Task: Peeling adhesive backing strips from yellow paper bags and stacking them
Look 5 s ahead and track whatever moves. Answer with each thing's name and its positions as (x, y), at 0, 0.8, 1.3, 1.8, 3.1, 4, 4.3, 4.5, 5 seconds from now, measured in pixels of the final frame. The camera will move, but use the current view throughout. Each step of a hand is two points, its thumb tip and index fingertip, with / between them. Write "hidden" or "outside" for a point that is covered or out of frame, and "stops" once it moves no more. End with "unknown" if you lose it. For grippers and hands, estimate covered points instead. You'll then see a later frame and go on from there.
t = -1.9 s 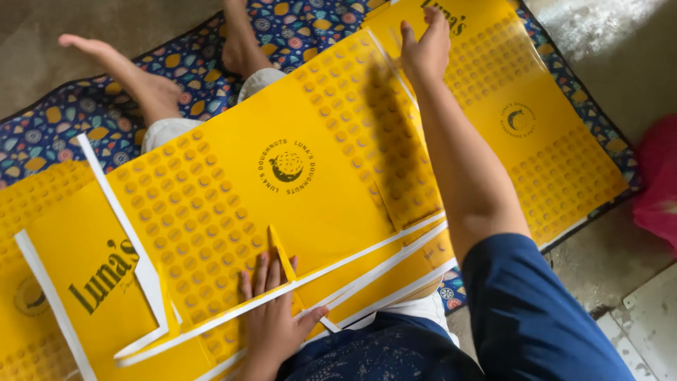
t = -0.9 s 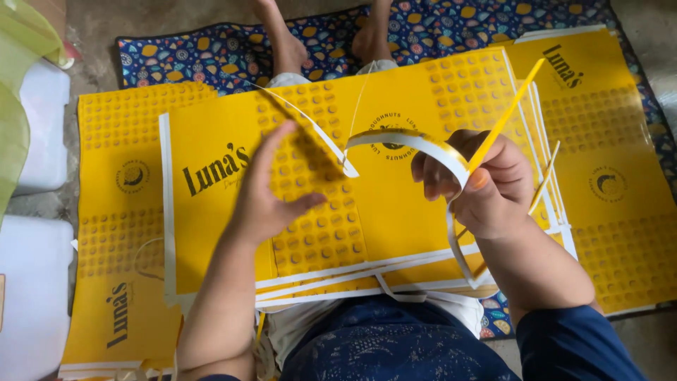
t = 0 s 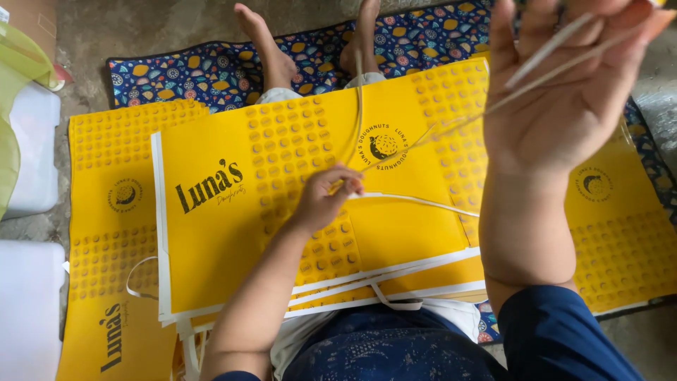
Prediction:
bunch of white and yellow paper strips: (423, 143) (302, 179) (327, 211) (312, 280) (316, 217) (177, 337) outside hidden hidden
left hand: (355, 180)/(362, 188) (252, 116)/(236, 80) (265, 159)/(312, 197) (278, 143)/(288, 174) (279, 184)/(277, 179) outside/(113, 362) outside outside outside
right hand: (638, 39)/outside (450, 158)/(441, 156) (330, 230)/(336, 223) (363, 250)/(374, 244) (342, 235)/(334, 211) (211, 282)/(212, 283) (167, 374)/(174, 366) outside (218, 374)/(195, 364)

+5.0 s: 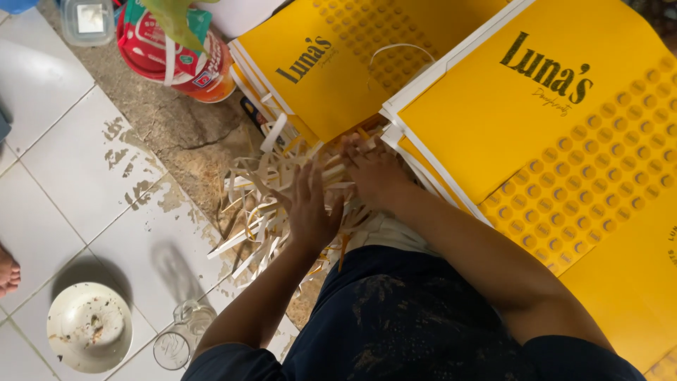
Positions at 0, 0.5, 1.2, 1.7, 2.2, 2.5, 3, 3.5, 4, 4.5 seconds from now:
left hand: (343, 197)/(318, 164) (429, 130)/(427, 82) (545, 210)/(547, 148) (534, 202)/(542, 145) (534, 203)/(541, 145) (535, 204)/(539, 145) stops
right hand: (348, 183)/(340, 156) (547, 223)/(580, 195) (613, 273)/(645, 242) outside outside outside outside outside outside outside

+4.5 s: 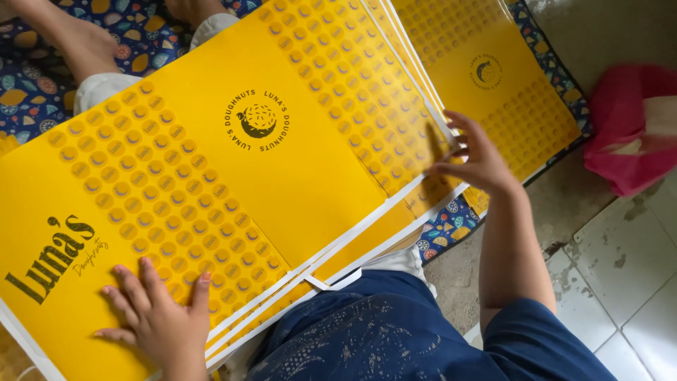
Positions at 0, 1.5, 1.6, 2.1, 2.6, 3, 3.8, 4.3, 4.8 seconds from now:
left hand: (206, 277)/(142, 263) (209, 274)/(147, 259) (209, 274)/(146, 259) (210, 273)/(146, 259) (209, 273)/(145, 259) (210, 274)/(147, 260) (302, 257)/(289, 235) (287, 243)/(289, 242) (302, 258)/(288, 234)
right hand: (433, 170)/(444, 115) (480, 152)/(470, 146) (480, 152)/(472, 147) (477, 154)/(472, 148) (504, 127)/(499, 120) (447, 133)/(450, 124) (458, 115)/(463, 103) (404, 173)/(411, 139) (374, 179)/(370, 173)

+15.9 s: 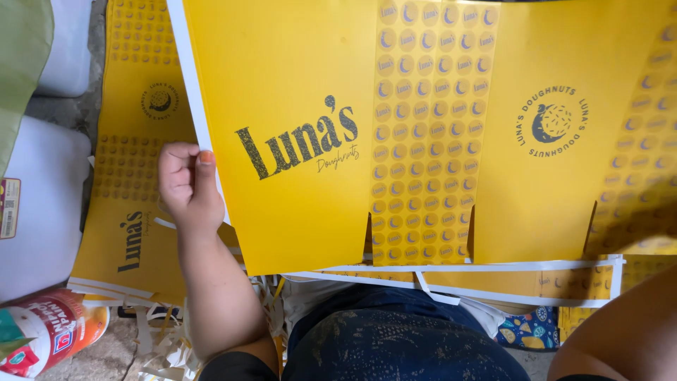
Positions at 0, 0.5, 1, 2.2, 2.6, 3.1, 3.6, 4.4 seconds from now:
yellow Luna's paper bag sheet: (476, 132) (464, 133) (461, 151) (448, 121) (632, 64) outside outside outside
left hand: (201, 152)/(199, 156) (187, 146)/(188, 148) (260, 223)/(225, 161) (183, 206)/(169, 162) outside outside outside outside

